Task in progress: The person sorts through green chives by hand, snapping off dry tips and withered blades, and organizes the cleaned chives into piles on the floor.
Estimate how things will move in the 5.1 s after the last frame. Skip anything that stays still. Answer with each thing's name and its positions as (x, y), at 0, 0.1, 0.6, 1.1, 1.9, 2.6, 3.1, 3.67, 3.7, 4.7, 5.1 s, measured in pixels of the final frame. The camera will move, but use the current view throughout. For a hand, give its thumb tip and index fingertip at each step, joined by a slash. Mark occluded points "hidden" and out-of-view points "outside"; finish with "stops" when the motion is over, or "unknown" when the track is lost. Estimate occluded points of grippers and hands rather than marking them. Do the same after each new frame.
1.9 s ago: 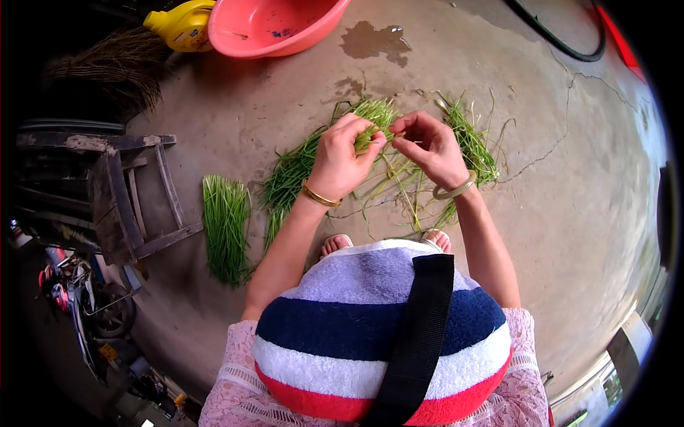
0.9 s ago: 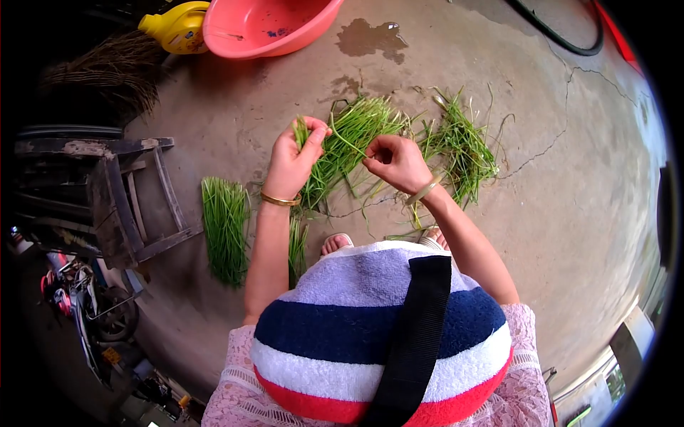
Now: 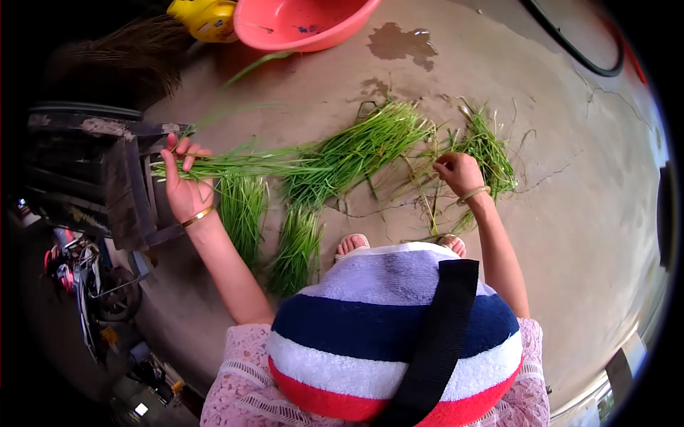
small bunch of green chives: (214, 165) (213, 167) (225, 164) (319, 152) (345, 153) (404, 153) (355, 139) (366, 145) (366, 145) (303, 156) (328, 159)
left hand: (162, 153)/(173, 137) (161, 156)/(170, 141) (226, 136)/(241, 135) (338, 145)/(342, 144) (363, 151)/(367, 148) (419, 160)/(414, 150) (379, 139)/(375, 137) (387, 148)/(382, 145) (387, 148)/(382, 145) (300, 123)/(304, 114) (337, 130)/(341, 126)
right hand: (435, 166)/(439, 164) (436, 162)/(441, 157) (431, 145)/(433, 117) (435, 134)/(436, 124) (447, 145)/(444, 134) (433, 156)/(433, 150) (443, 148)/(447, 145) (403, 149)/(404, 148) (404, 150)/(405, 149) (411, 148)/(414, 142) (379, 165)/(381, 160)

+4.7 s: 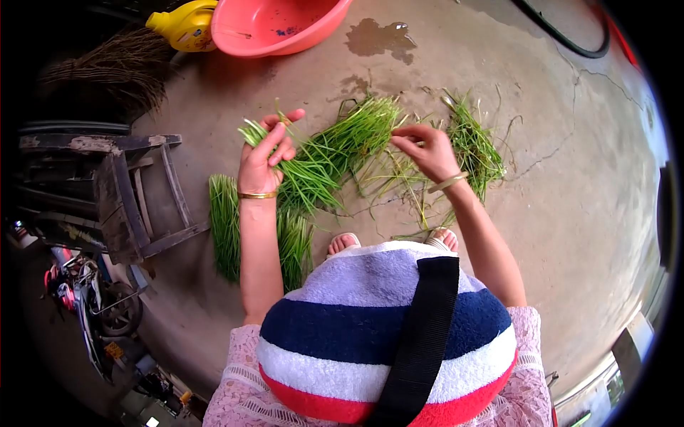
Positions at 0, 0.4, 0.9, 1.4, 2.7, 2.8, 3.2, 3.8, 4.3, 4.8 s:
small bunch of green chives: (282, 160) (307, 161) (320, 160) (328, 155) (302, 158) (299, 158) (314, 156) (304, 155) (294, 156) (251, 162)
left hand: (277, 127)/(280, 118) (314, 132)/(318, 126) (338, 139)/(342, 136) (357, 146)/(357, 138) (319, 128)/(319, 124) (316, 126)/(315, 123) (336, 133)/(336, 129) (319, 125)/(319, 121) (303, 123)/(304, 121) (232, 126)/(239, 123)
right hand: (392, 143)/(395, 137) (360, 163)/(362, 157) (362, 155)/(367, 142) (366, 149)/(370, 149) (385, 164)/(388, 163) (394, 167)/(395, 163) (380, 150)/(380, 140) (384, 141)/(384, 134) (376, 158)/(377, 152) (424, 149)/(427, 149)

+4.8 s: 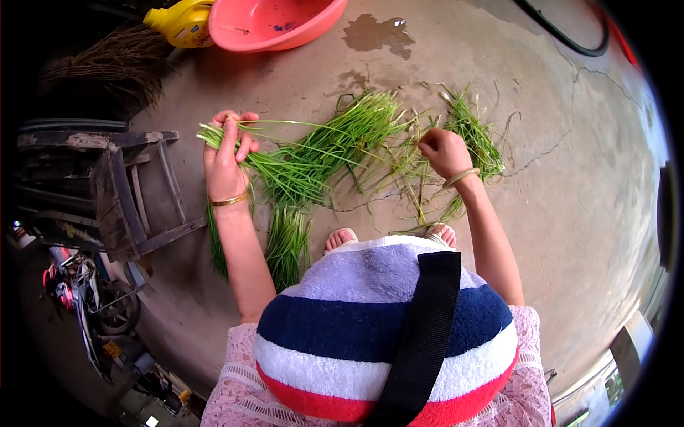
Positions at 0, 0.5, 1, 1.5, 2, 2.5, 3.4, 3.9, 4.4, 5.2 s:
small bunch of green chives: (248, 156) (246, 162) (265, 162) (213, 163) (261, 152) (305, 143) (290, 131) (367, 127) (363, 128) (364, 132)
large bundle of untrimmed chives: (335, 141) (335, 141) (335, 141) (335, 141) (335, 141) (335, 141) (325, 115) (315, 121) stops
left hand: (229, 120)/(236, 117) (225, 127)/(241, 120) (252, 129)/(272, 128) (217, 136)/(227, 134) (276, 140)/(281, 144) (320, 142)/(315, 143) (301, 129)/(290, 111) (378, 126)/(374, 116) (374, 125)/(362, 119) (371, 133)/(362, 123)
right hand: (422, 144)/(425, 144) (451, 156)/(446, 149) (452, 169)/(455, 167) (505, 165)/(508, 154) (389, 120)/(378, 104) (420, 139)/(419, 126) (396, 104)/(395, 89) (406, 118)/(402, 112) (392, 132)/(393, 129) (434, 113)/(431, 107)

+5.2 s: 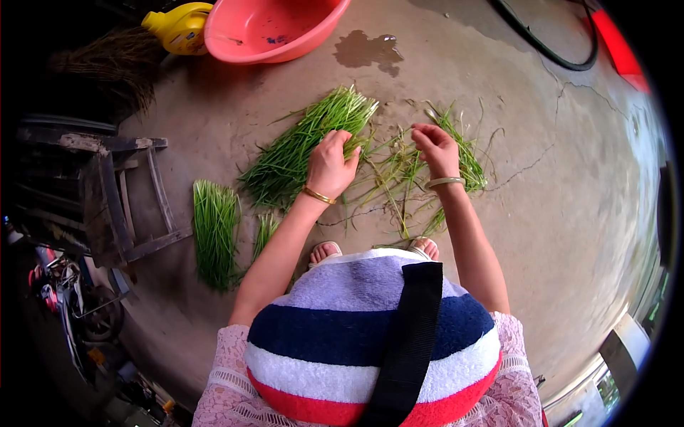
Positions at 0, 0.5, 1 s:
small bunch of green chives: (351, 148) (349, 153) (294, 149)
left hand: (357, 149)/(349, 140) (357, 152)/(349, 147) (313, 132)/(313, 130)
right hand: (419, 131)/(417, 125) (404, 126)/(403, 127) (402, 133)/(398, 135)

